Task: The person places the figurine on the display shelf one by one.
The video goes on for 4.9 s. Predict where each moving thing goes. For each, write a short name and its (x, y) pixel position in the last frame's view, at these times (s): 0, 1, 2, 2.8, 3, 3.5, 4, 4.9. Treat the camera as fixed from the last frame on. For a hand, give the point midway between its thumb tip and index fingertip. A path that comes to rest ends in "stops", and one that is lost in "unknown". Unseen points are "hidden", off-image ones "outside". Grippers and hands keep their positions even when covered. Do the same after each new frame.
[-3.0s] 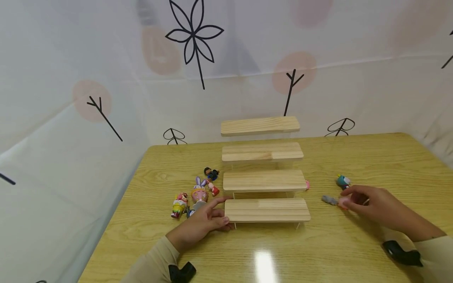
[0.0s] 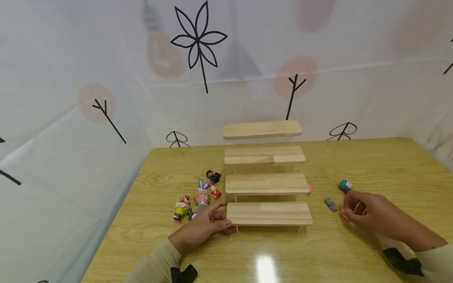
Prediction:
pink rubber duck figurine: (345, 211) (341, 207) (313, 190) (288, 176) (282, 171) (262, 160) (248, 156) (235, 156)
right hand: (350, 212) (345, 209) (318, 196) (291, 179) (286, 175) (265, 162) (252, 156) (238, 155)

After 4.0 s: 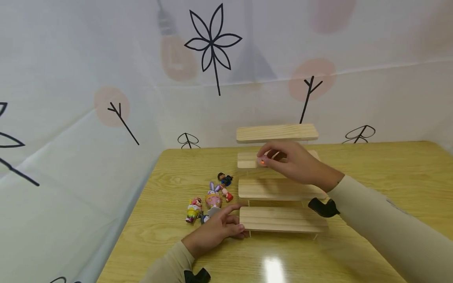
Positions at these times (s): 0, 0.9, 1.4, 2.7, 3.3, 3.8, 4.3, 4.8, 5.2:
pink rubber duck figurine: (263, 161) (249, 160) stops
right hand: (266, 160) (252, 159) (252, 161) (251, 154) (254, 154) (280, 155) (301, 163) (331, 165) (339, 168)

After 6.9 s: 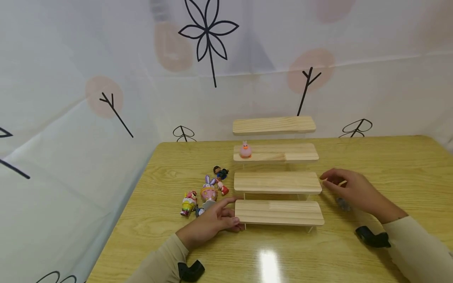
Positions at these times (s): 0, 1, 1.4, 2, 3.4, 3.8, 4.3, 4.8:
small pink bear figurine: hidden hidden hidden hidden (321, 192) (323, 192) (326, 186) (330, 178)
right hand: (328, 182) (326, 188) (326, 190) (325, 193) (325, 193) (325, 192) (328, 187) (333, 181)

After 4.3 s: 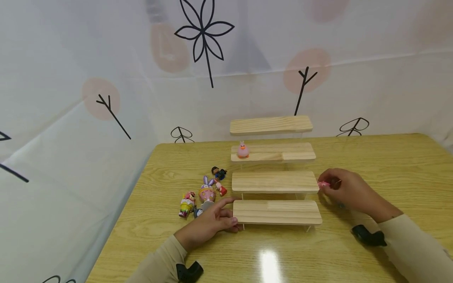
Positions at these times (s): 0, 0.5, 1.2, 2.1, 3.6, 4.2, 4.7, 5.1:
small pink bear figurine: (323, 185) (328, 177) (329, 165) (300, 154) (264, 151) (259, 151) stops
right hand: (326, 186) (330, 180) (333, 165) (303, 155) (269, 152) (263, 153) stops

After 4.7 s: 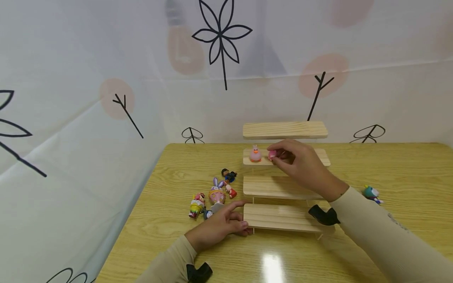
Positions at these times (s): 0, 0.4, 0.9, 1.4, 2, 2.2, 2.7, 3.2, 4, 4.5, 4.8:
right hand: (276, 157) (276, 157) (279, 154) (295, 155) (330, 163) (339, 165) (354, 171) (359, 175) (362, 180) (359, 192) (358, 202)

